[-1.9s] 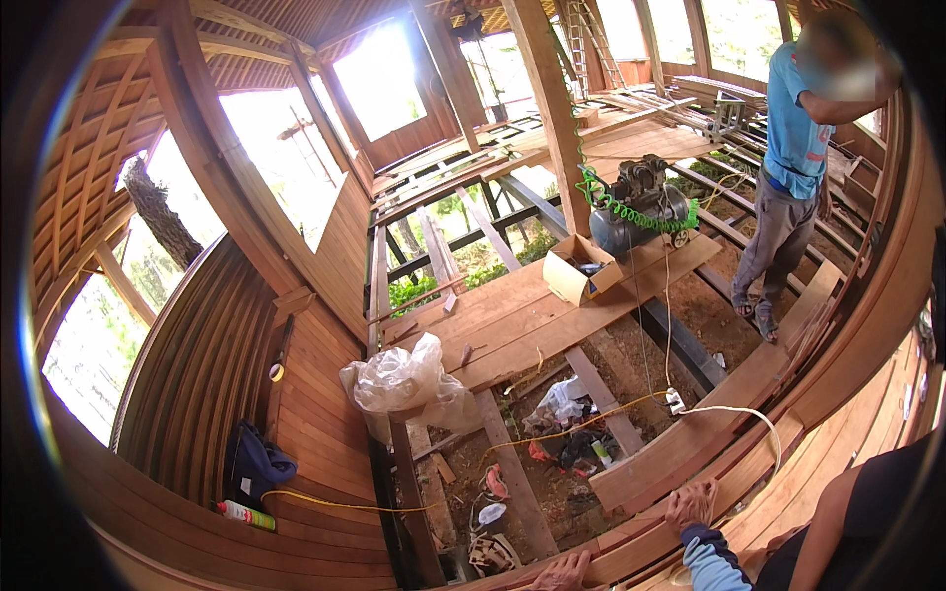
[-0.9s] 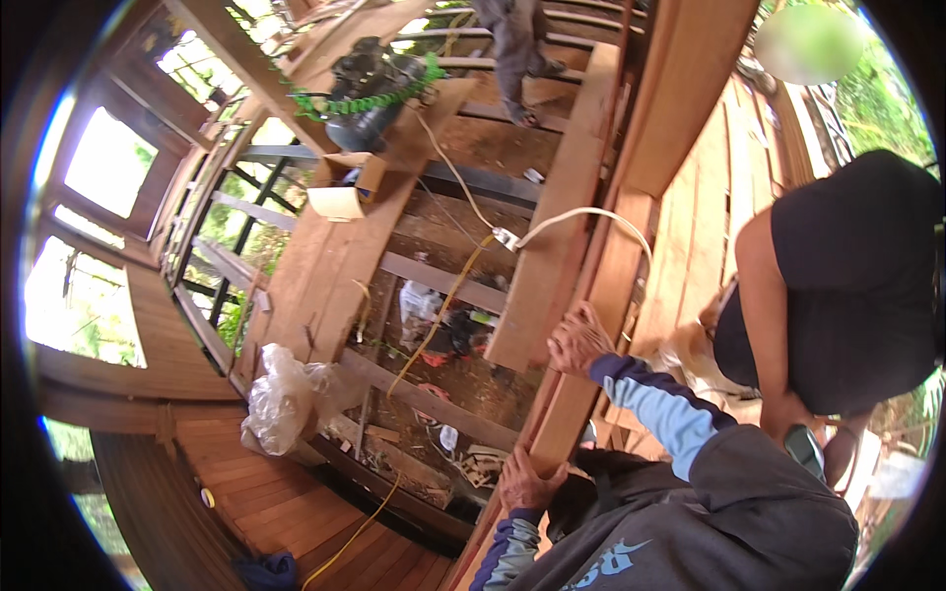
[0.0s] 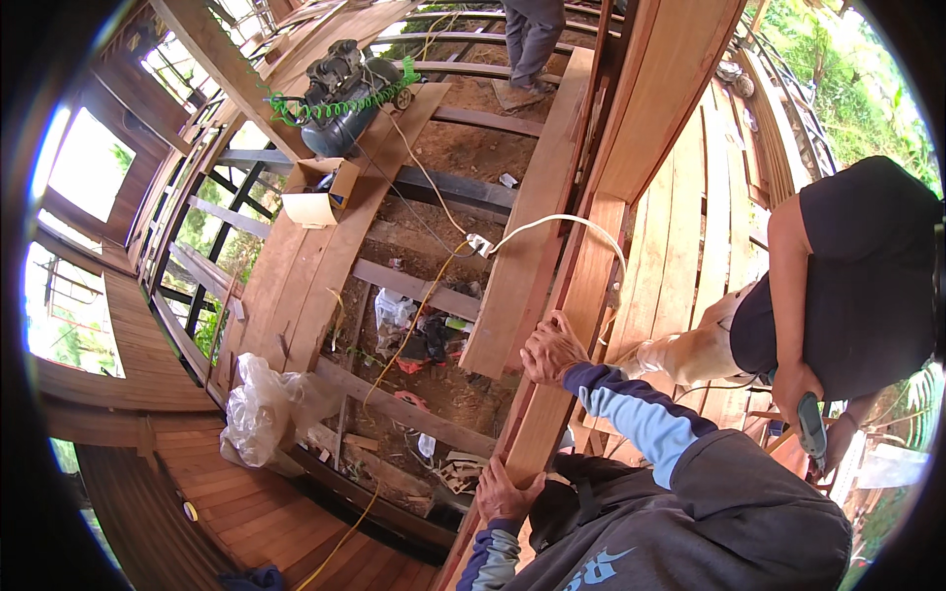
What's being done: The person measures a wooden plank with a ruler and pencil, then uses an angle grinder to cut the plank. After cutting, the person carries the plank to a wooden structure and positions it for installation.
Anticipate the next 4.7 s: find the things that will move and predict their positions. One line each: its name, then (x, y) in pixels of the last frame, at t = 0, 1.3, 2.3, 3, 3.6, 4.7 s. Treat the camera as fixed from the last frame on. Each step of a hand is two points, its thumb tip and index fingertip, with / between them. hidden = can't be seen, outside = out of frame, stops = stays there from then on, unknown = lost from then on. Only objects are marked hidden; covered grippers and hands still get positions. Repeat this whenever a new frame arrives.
left hand: (540, 475)/(495, 457) (541, 477)/(495, 457) (540, 477)/(493, 457) (540, 458)/(491, 428) (550, 415)/(498, 384) (513, 544)/(466, 537)
right hand: (524, 352)/(535, 352) (525, 353)/(536, 353) (523, 354)/(535, 354) (516, 364)/(515, 351) (520, 365)/(516, 351) (539, 338)/(541, 339)

